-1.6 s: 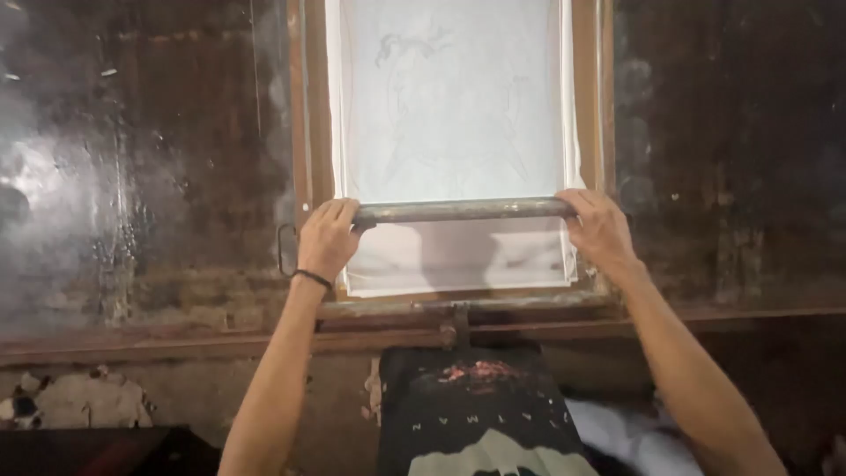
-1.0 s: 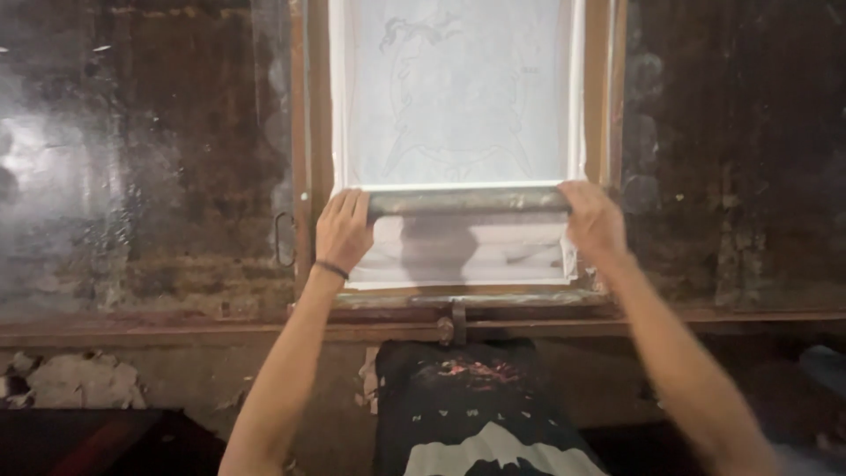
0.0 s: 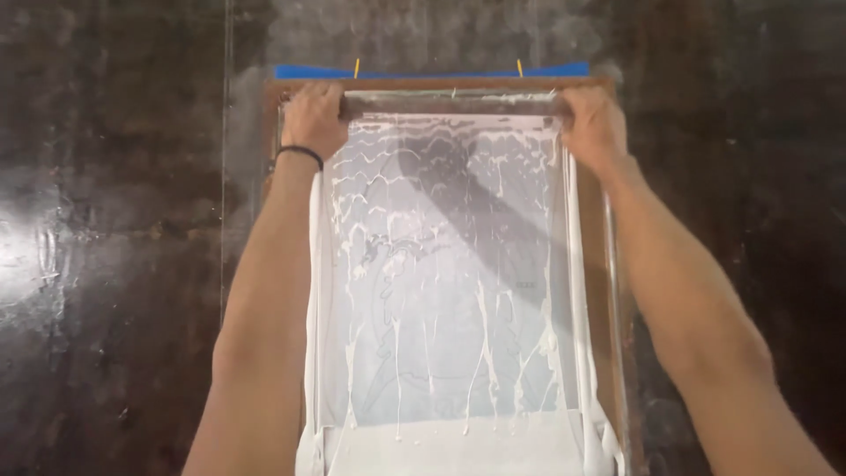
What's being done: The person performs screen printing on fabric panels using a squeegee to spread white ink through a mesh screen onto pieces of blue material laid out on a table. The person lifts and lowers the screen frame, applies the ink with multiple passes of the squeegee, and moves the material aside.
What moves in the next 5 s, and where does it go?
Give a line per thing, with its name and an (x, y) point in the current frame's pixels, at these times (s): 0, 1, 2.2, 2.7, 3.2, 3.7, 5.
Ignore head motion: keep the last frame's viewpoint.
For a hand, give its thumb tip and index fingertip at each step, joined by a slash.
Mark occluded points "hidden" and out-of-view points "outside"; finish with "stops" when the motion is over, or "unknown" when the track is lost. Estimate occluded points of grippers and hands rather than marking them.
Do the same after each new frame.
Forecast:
long metal squeegee: (453, 103) (455, 418) (449, 321) (437, 464) outside outside outside
wood-framed mesh printing screen: (447, 304) (447, 304) (447, 304) (447, 304) (447, 304) (447, 304) (481, 278)
left hand: (338, 114)/(335, 105) (336, 453)/(331, 439) (331, 358)/(326, 342) outside outside outside (210, 394)/(226, 396)
right hand: (564, 124)/(559, 102) (578, 432)/(564, 406) (573, 340)/(556, 315) outside outside (638, 462)/(659, 446) (651, 360)/(640, 363)

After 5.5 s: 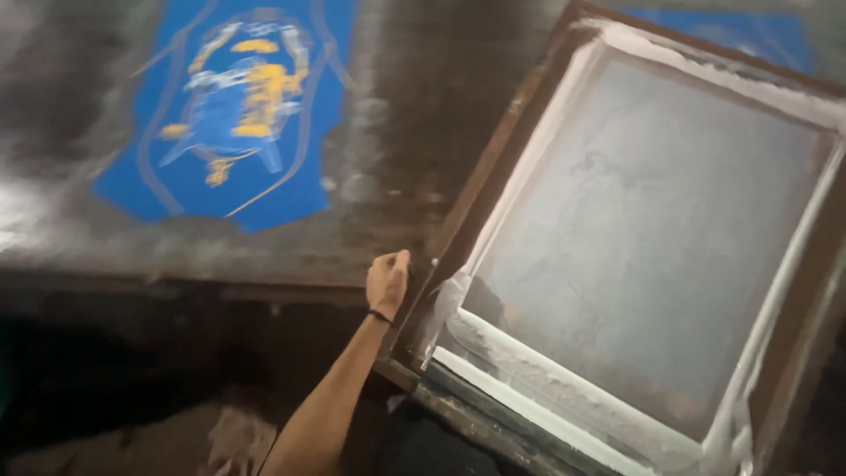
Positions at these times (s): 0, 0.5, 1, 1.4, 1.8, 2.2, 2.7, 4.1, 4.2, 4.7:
long metal squeegee: (518, 434) (534, 464) (551, 415) (541, 387) (524, 428) (540, 427) (533, 430) (646, 328) (666, 262) outside
wood-framed mesh printing screen: (641, 258) (636, 271) (640, 242) (611, 229) (605, 236) (606, 233) (598, 234) (658, 229) stops
left hand: (404, 250)/(400, 272) (409, 254)/(413, 275) (406, 230)/(400, 247) (396, 226)/(398, 240) (389, 261)/(391, 270) (415, 263)/(408, 273) (405, 273)/(399, 283) (535, 288)/(542, 275) (552, 216)/(556, 210) outside
right hand: (805, 423)/(785, 424) outside (834, 454)/(803, 460) (834, 414)/(822, 419) (774, 444)/(758, 458) (777, 427)/(772, 436) (774, 437)/(769, 444) (802, 404)/(796, 376) (817, 322)/(816, 302) outside

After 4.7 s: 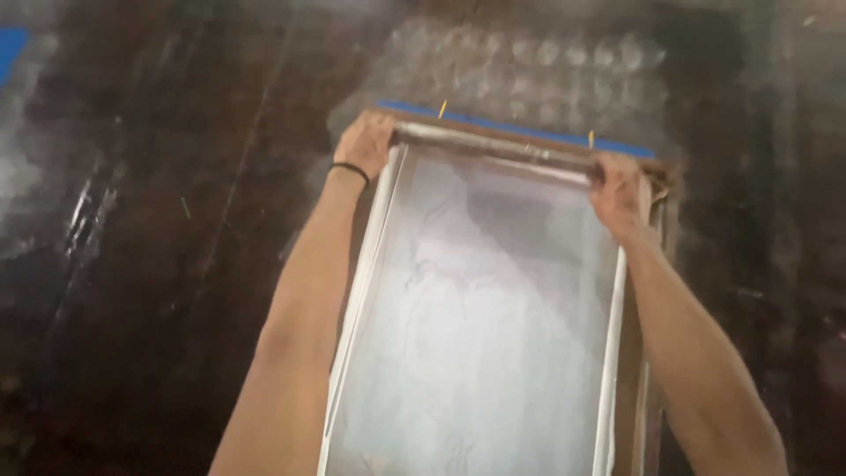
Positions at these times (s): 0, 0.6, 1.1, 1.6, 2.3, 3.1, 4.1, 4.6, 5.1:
long metal squeegee: (493, 148) (453, 266) (445, 353) (527, 172) (521, 308) outside outside (450, 470) (522, 196)
left hand: (386, 135)/(391, 129) (359, 322)/(350, 306) (388, 467)/(374, 457) (420, 166)/(422, 162) (446, 232)/(450, 233) outside outside outside/(342, 456) (417, 176)/(415, 163)
right hand: (597, 180)/(595, 158) (544, 233)/(529, 225) (534, 289)/(514, 289) (632, 184)/(626, 168) (595, 409)/(609, 401) outside outside outside (638, 239)/(627, 212)

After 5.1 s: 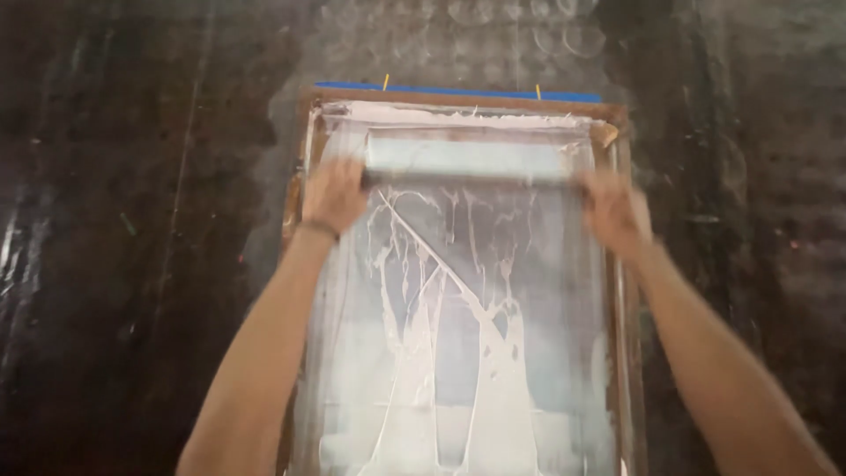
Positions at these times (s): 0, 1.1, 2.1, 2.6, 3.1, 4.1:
long metal squeegee: (473, 180) (472, 457) (447, 205) (416, 447) outside outside
left hand: (363, 183)/(357, 171) outside/(347, 454) (324, 208)/(321, 196) outside/(272, 454) outside (216, 426)/(196, 422)
right hand: (592, 200)/(577, 175) outside/(590, 455) (572, 229)/(556, 211) outside/(531, 464) outside (636, 458)/(653, 432)

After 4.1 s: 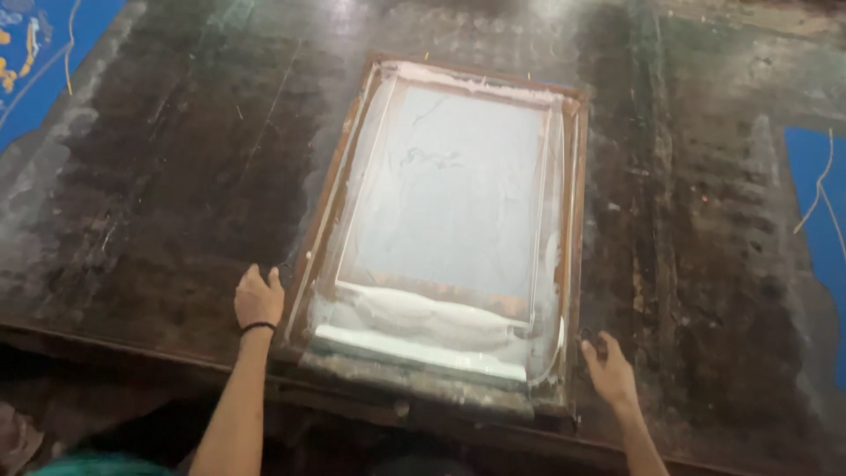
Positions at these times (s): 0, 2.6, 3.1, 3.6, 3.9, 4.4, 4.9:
long metal squeegee: (415, 377) (365, 354) (428, 379) (440, 372) (438, 380) (405, 392) (416, 380)
wood-framed mesh printing screen: (447, 218) (488, 215) (478, 204) (481, 220) (480, 184) (495, 228) (509, 221)
left hand: (277, 271)/(263, 272) (310, 256)/(311, 270) (292, 247)/(294, 262) (296, 245)/(298, 261) (294, 256)/(297, 266) (320, 279)/(317, 294) (348, 280)/(344, 289)

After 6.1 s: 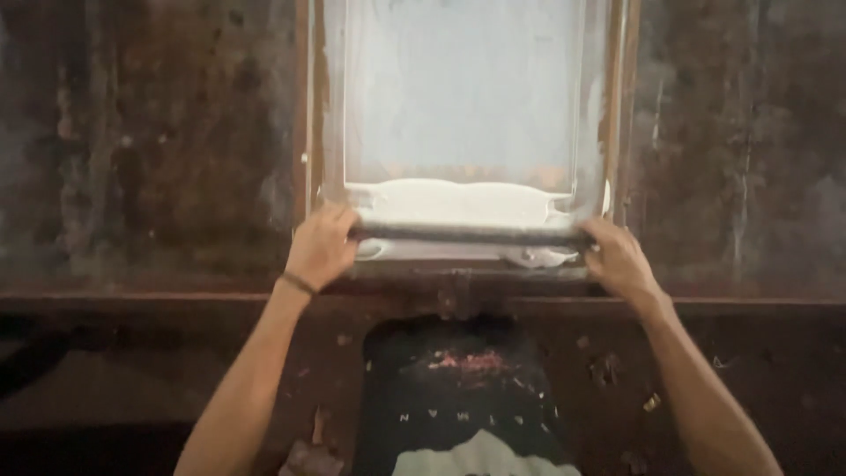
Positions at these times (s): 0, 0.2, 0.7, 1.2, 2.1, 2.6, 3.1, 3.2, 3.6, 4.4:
long metal squeegee: (471, 234) (471, 253) (454, 250) (486, 189) outside (495, 68) (481, 225) (485, 198) outside (476, 191)
left hand: (360, 239)/(355, 227) (357, 249)/(359, 234) (350, 260)/(353, 231) (382, 205)/(378, 178) outside (386, 53)/(381, 35) (374, 203)/(370, 181) (375, 182)/(371, 162) outside (361, 169)/(359, 139)
right hand: (589, 250)/(577, 228) (586, 263)/(575, 238) (562, 280)/(557, 252) (596, 225)/(588, 197) outside (618, 76)/(606, 53) (607, 230)/(592, 201) (611, 216)/(595, 189) outside (603, 208)/(595, 181)

